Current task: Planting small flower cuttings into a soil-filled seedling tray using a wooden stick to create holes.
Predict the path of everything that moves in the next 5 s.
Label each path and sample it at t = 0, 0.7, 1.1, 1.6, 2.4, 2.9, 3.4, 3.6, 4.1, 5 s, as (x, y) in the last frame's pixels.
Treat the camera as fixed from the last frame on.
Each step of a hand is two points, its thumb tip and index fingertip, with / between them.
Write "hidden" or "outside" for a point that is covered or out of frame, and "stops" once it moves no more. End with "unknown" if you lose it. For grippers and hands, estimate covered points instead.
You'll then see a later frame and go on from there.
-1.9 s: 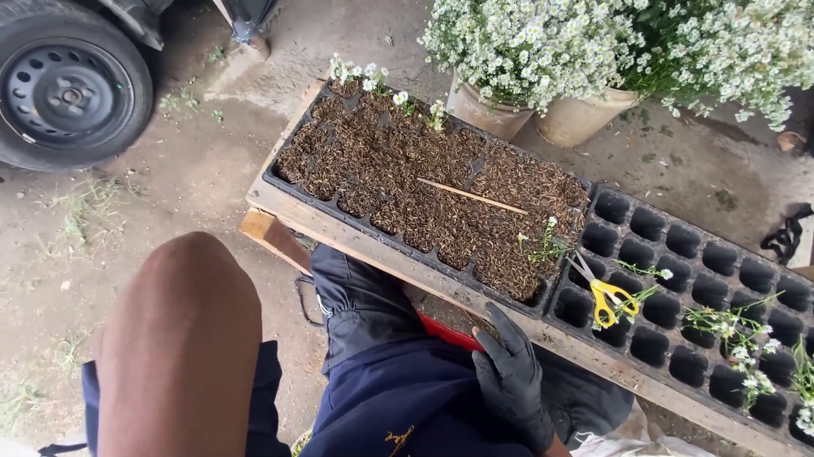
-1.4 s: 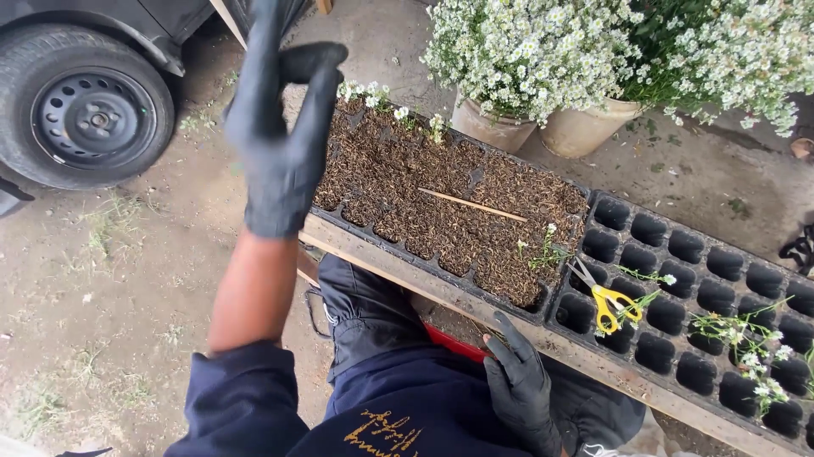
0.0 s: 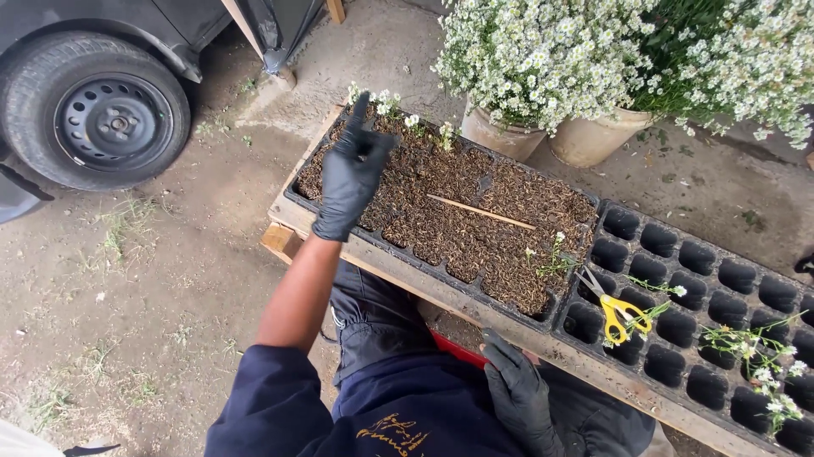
left hand: (390, 143)/(365, 99) (487, 363)/(492, 360) (499, 372)/(505, 357) (469, 344)/(459, 342) (305, 151)/(239, 124) (272, 130)/(195, 121) (302, 138)/(237, 116) (319, 142)/(250, 118) (326, 147)/(246, 128) (500, 395)/(517, 395)
right hand: (488, 367)/(484, 346) (479, 386)/(476, 366) (485, 365)/(482, 352) (488, 349)/(479, 344) (493, 354)/(484, 342) (493, 357)/(483, 341) (492, 354)/(484, 340) (494, 358)/(485, 340) (491, 347)/(484, 340) (482, 367)/(482, 353)

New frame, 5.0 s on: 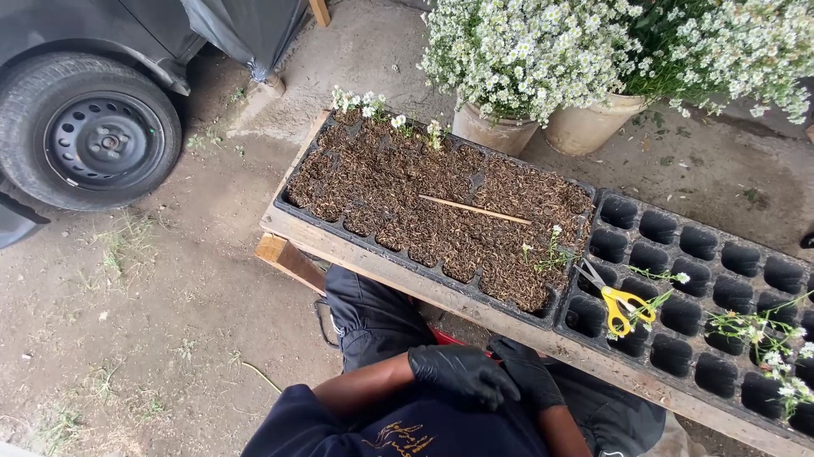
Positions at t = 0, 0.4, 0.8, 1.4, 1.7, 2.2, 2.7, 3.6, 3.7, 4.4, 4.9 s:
white flower cutting: (641, 312) (641, 312) (641, 312) (641, 312) (641, 312) (641, 312) (641, 312) (641, 312) (641, 312) (655, 313) (674, 304)
left hand: (503, 396)/(521, 396) (460, 340)/(455, 330) (462, 329)/(456, 318) (462, 329)/(455, 319) (453, 324)/(451, 308) (451, 319)/(451, 301) (456, 325)/(458, 311) (469, 355)/(471, 345) (469, 355)/(471, 346) (486, 354)/(483, 348) (511, 377)/(515, 374)
right hand: (486, 366)/(486, 352) (492, 340)/(484, 342) (493, 339)/(486, 341) (492, 340)/(485, 339) (492, 339)/(485, 339) (493, 340)/(486, 338) (484, 344)/(483, 341) (648, 362)/(658, 348) (654, 362)/(663, 350) (687, 286)/(695, 284) (744, 324)/(739, 323)

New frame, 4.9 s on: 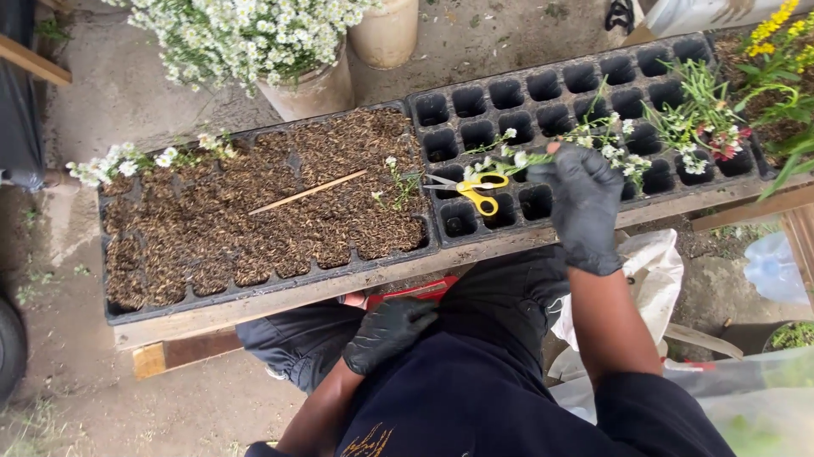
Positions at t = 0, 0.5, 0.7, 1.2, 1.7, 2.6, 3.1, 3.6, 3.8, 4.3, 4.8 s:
thin wooden stick: (308, 192) (308, 192) (308, 192) (308, 192) (308, 195) (324, 150) (312, 124) (314, 134) (311, 133) stops
white flower cutting: (505, 166) (371, 270) (356, 273) (309, 284) (206, 275) (204, 274) (195, 276) (199, 276) (193, 274) (196, 240) (243, 145)
left hand: (434, 312)/(437, 306) (405, 265)/(386, 257) (388, 275)/(370, 274) (336, 273)/(318, 268) (238, 260)/(226, 265) (230, 259)/(221, 265) (223, 262)/(215, 266) (225, 263)/(215, 267) (222, 260)/(213, 264) (218, 225)/(211, 231) (253, 153)/(249, 153)
right hand: (553, 150)/(550, 151) (415, 248)/(411, 242) (401, 257)/(396, 251) (369, 235)/(356, 228) (329, 189)/(335, 186) (351, 147)/(359, 151) (342, 126)/(342, 124) (329, 133)/(334, 127) (328, 132)/(331, 122) (325, 128)/(327, 121) (320, 132)/(330, 127)

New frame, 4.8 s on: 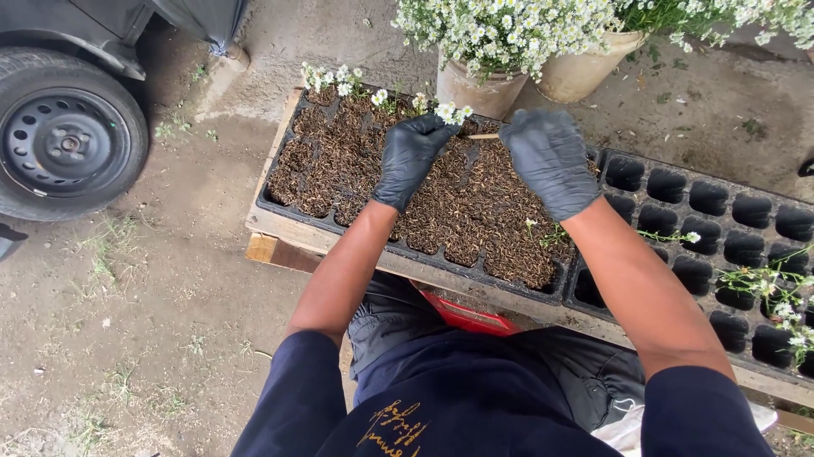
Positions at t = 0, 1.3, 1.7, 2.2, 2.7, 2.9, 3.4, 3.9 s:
thin wooden stick: (499, 136) (550, 152) (591, 189) (512, 180) (506, 164) (510, 156) (504, 160) (529, 144)
white flower cutting: (452, 116) (465, 113) (461, 113) (460, 113) (455, 111) (458, 113) (454, 111) (468, 101)
left hand: (458, 127)/(452, 125) (472, 133)/(463, 126) (469, 129)/(460, 124) (465, 127)/(457, 120) (463, 128)/(455, 121) (461, 129)/(454, 123) (461, 130)/(455, 127) (449, 144)/(447, 132)
right hand: (512, 137)/(522, 137) (570, 165)/(570, 164) (613, 203)/(606, 196) (534, 175)/(525, 182) (529, 171)/(528, 175) (529, 167)/(527, 169) (523, 169)/(523, 172) (543, 159)/(541, 159)

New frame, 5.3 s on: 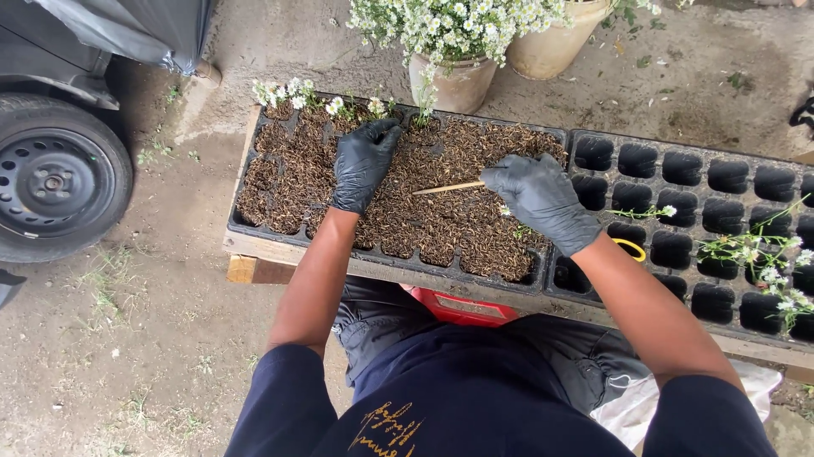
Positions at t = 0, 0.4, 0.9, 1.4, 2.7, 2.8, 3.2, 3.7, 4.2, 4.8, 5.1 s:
thin wooden stick: (471, 185) (472, 168) (480, 155) (496, 153) (484, 161) (479, 158) (474, 133) (476, 135) (473, 134) (471, 167) (449, 179)
white flower cutting: (426, 96) (426, 92) (412, 94) (403, 113) (400, 116) (399, 115) (401, 117) (411, 123) (416, 121) (408, 115) (408, 115)
left hand: (401, 132)/(400, 125) (432, 116)/(421, 108) (425, 112)/(419, 112) (416, 128)/(408, 134) (411, 131)/(401, 136) (413, 131)/(402, 135) (412, 133)/(401, 137) (413, 137)/(404, 140) (419, 142)/(413, 137) (377, 159)/(377, 144) (363, 170)/(363, 155)
right hand: (499, 183)/(493, 185) (500, 175)/(498, 175) (494, 156)/(504, 144) (519, 189)/(511, 162) (506, 166)/(501, 154) (508, 159)/(496, 153) (501, 136)/(494, 133) (503, 151)/(493, 140) (494, 147)/(485, 136) (503, 166)/(486, 162) (481, 186)/(467, 177)

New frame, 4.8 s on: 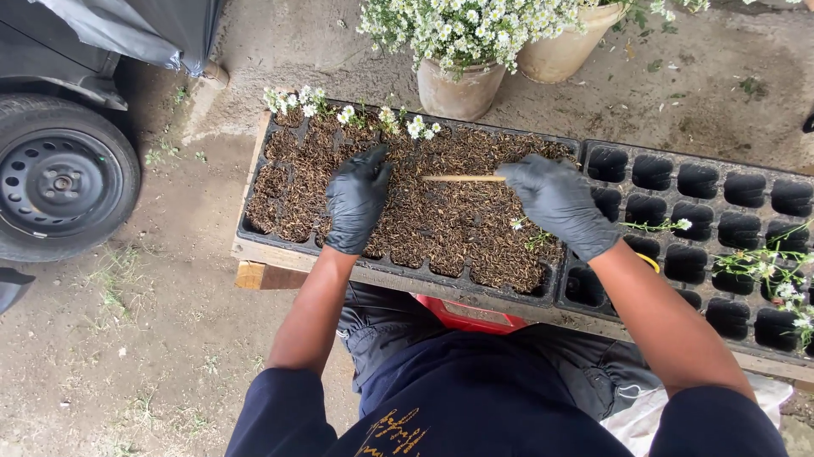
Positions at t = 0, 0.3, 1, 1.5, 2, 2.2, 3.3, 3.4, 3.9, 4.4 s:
thin wooden stick: (483, 178) (460, 189) (480, 159) (488, 161) (493, 146) (480, 154) (486, 161) (490, 161) (484, 151) (494, 142)
left hand: (389, 168)/(388, 152) (374, 178)/(374, 163) (414, 166)/(417, 145) (415, 156)/(413, 143) (420, 155)/(417, 140) (426, 150)/(422, 136) (415, 169)/(414, 149) (420, 162)/(418, 139) (429, 155)/(423, 115) (432, 150)/(425, 121)
right hand: (517, 176)/(499, 172) (493, 196)/(478, 187) (509, 176)/(502, 170) (515, 180)/(509, 172) (515, 173)/(511, 165) (501, 178)/(496, 168) (513, 176)/(504, 169) (515, 174)/(508, 167) (508, 160)/(498, 157) (519, 156)/(509, 150)

